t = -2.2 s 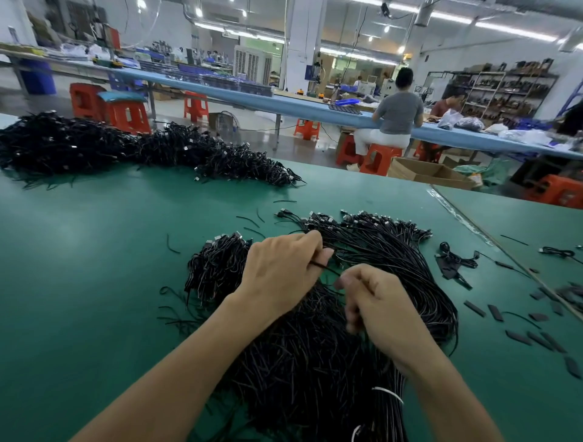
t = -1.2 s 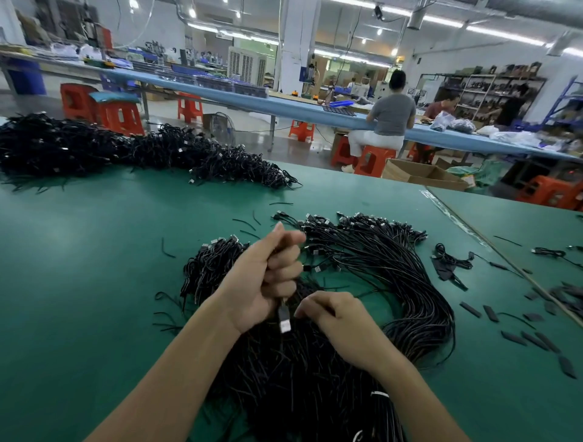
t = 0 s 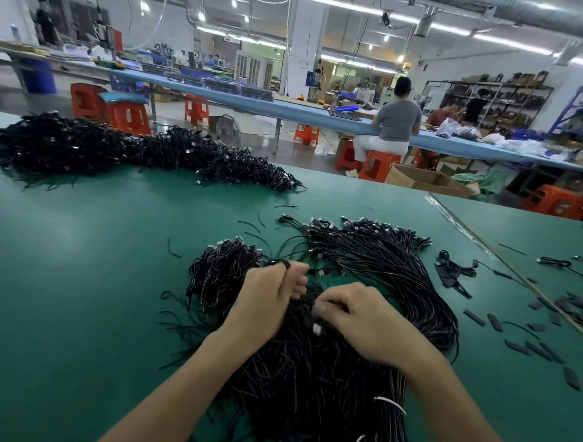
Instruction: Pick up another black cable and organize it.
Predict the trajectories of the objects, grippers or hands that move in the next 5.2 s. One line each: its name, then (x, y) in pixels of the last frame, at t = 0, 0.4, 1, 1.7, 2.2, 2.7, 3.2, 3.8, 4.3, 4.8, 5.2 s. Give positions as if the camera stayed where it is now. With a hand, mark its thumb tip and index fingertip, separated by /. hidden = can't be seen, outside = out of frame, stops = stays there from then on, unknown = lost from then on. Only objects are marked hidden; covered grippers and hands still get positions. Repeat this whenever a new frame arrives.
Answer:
black USB cable: (296, 287) (304, 299) (259, 284) (295, 311) (297, 313) (295, 297) (287, 285) (277, 276) (279, 280) (289, 280) (297, 282)
left hand: (299, 262)/(306, 272) (321, 268)/(304, 317) (277, 214)/(288, 237) (321, 278)/(293, 323) (314, 280)/(298, 328) (296, 267)/(294, 315) (291, 260)/(286, 301) (272, 250)/(269, 298) (275, 255)/(274, 289) (286, 258)/(277, 282) (290, 256)/(316, 264)
right hand: (314, 305)/(315, 324) (307, 289)/(309, 301) (291, 291)/(285, 308) (311, 300)/(317, 299) (308, 301)/(320, 309) (306, 290)/(311, 297) (303, 334)/(311, 333) (314, 336)/(317, 341) (309, 318)/(302, 308) (323, 278)/(317, 267) (303, 283)/(307, 282)

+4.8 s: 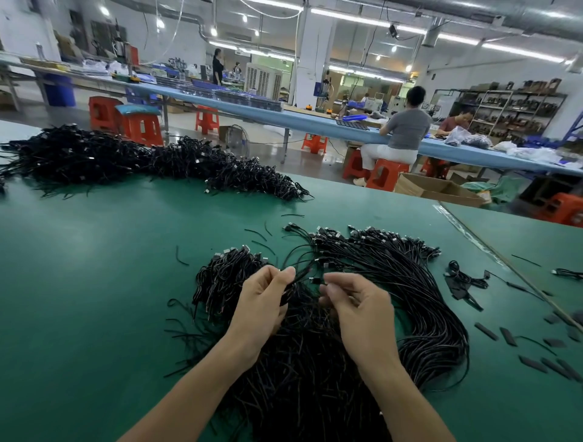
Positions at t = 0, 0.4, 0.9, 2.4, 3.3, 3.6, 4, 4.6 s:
black USB cable: (293, 290) (301, 292) (298, 293) (307, 338) (315, 285) (316, 289) (308, 284) (317, 289)
black twist tie: (316, 281) (310, 284) (302, 298) hidden (323, 286) (326, 287) (311, 285) (324, 304)
left hand: (291, 268)/(281, 291) (295, 266)/(320, 274) (293, 267)/(319, 288) (325, 355)/(319, 360) (322, 290)/(312, 274) (326, 284)/(313, 286) (298, 277)/(316, 275) (325, 306)/(302, 284)
right hand: (327, 288)/(321, 277) (307, 293)/(311, 292) (304, 306)/(294, 296) (301, 323)/(305, 320) (329, 283)/(330, 288) (333, 277)/(332, 281) (314, 283)/(309, 288) (323, 287)/(317, 298)

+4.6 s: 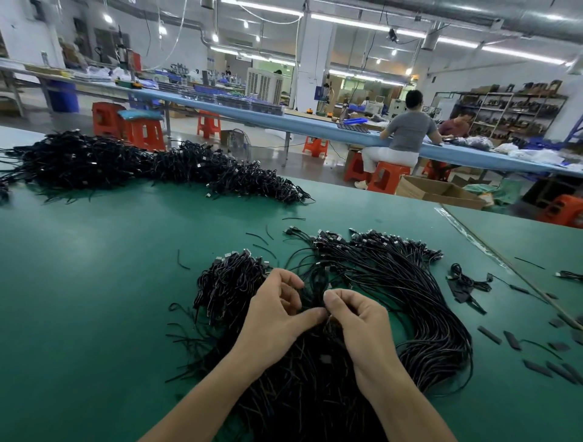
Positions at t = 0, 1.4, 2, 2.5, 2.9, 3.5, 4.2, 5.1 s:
black USB cable: (318, 293) (307, 302) (316, 305) (262, 271) (267, 273) hidden hidden hidden
black USB cable: hidden hidden hidden hidden (405, 319) (373, 311) (322, 281) (318, 287)
black twist tie: (325, 308) (312, 302) (323, 307) hidden hidden hidden hidden hidden
left hand: (326, 310)/(303, 288) (306, 284)/(317, 279) (319, 314)/(327, 286) (267, 282)/(269, 287) (285, 279)/(281, 287) (335, 321)/(355, 288) (300, 256)/(292, 264) (315, 270)/(294, 284)
right hand: (324, 291)/(318, 302) (310, 303)/(303, 310) (319, 313)/(316, 325) (391, 339)/(396, 340) (406, 340)/(404, 333) (312, 323)/(302, 327) (361, 294)/(352, 308) (382, 323)/(387, 347)

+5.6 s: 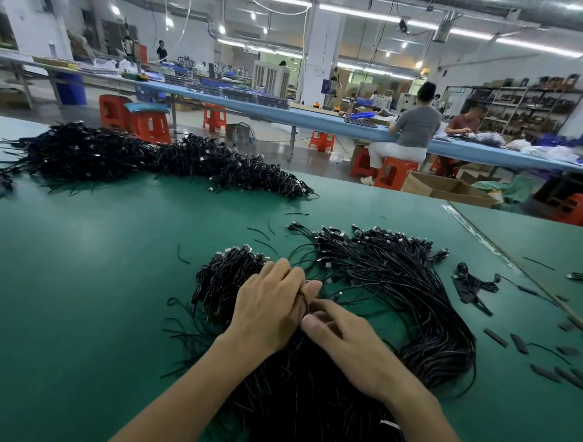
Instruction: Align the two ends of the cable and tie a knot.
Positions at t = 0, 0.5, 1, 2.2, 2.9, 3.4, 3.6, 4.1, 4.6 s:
black USB cable: (304, 301) (329, 277) (287, 233) (263, 296) (295, 321) (273, 295) (295, 314) (285, 323) (238, 264)
left hand: (318, 279)/(298, 290) (317, 297)/(303, 302) (262, 213)/(256, 244) (269, 245)/(289, 237) (298, 288)/(308, 317) (271, 242)/(300, 247) (301, 281)/(316, 298) (320, 292)/(298, 327) (233, 228)/(231, 238)
right hand: (302, 321)/(295, 310) (378, 271)/(352, 287) (371, 292)/(358, 322) (307, 333)/(302, 356) (306, 324)/(305, 347) (289, 318)/(295, 348) (305, 315)/(308, 339) (297, 314)/(310, 318) (318, 290)/(314, 316)

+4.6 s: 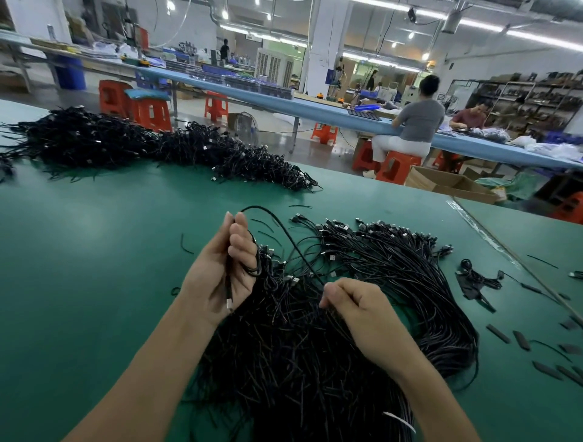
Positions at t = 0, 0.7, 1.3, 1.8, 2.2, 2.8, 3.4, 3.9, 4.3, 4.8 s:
black USB cable: (246, 255) (273, 284) (314, 310) (311, 310) (301, 296) (282, 287) (304, 296) (295, 285) (292, 344) (314, 356)
black twist tie: hidden hidden hidden hidden hidden hidden (333, 273) (303, 292) hidden hidden
left hand: (240, 218)/(239, 229) (272, 245)/(287, 233) (327, 282)/(296, 321) (321, 277)/(305, 320) (299, 265)/(307, 314) (279, 258)/(273, 306) (307, 273)/(317, 316) (282, 253)/(323, 275) (306, 322)/(308, 345) (336, 379)/(343, 383)
right hand: (326, 283)/(322, 310) (300, 335)/(300, 357) (322, 300)/(328, 307) (314, 299)/(328, 305) (314, 271)/(311, 283) (304, 335)/(309, 335) (344, 257)/(345, 257) (309, 297)/(300, 297) (299, 324)/(297, 327) (303, 337)/(305, 324)

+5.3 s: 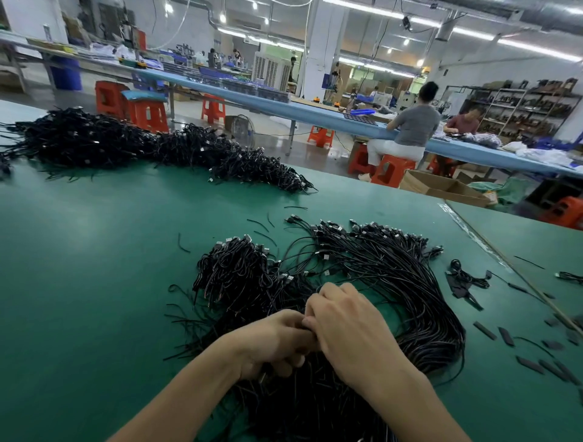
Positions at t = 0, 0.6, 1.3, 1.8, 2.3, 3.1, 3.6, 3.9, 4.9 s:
black USB cable: (305, 342) (304, 288) (307, 290) (307, 288) (304, 290) (262, 258) (236, 240) (236, 239) (174, 270)
black USB cable: hidden hidden hidden hidden hidden hidden (312, 268) (309, 267) (274, 265)
black twist tie: hidden (307, 293) (319, 294) (309, 296) (312, 297) (263, 261) hidden hidden hidden
left hand: (320, 344)/(316, 343) (310, 288)/(306, 288) (319, 301)/(301, 287) (294, 270)/(319, 273) (324, 304)/(294, 299) (275, 271)/(271, 255) (241, 237)/(236, 228) (245, 230)/(241, 224) (256, 230)/(271, 267)
right hand: (300, 309)/(302, 306) (309, 288)/(301, 301) (323, 283)/(318, 289) (309, 296)/(302, 303) (316, 289)/(312, 296) (309, 307)/(305, 319) (323, 275)/(312, 261) (317, 283)/(311, 268) (293, 262)/(296, 252)

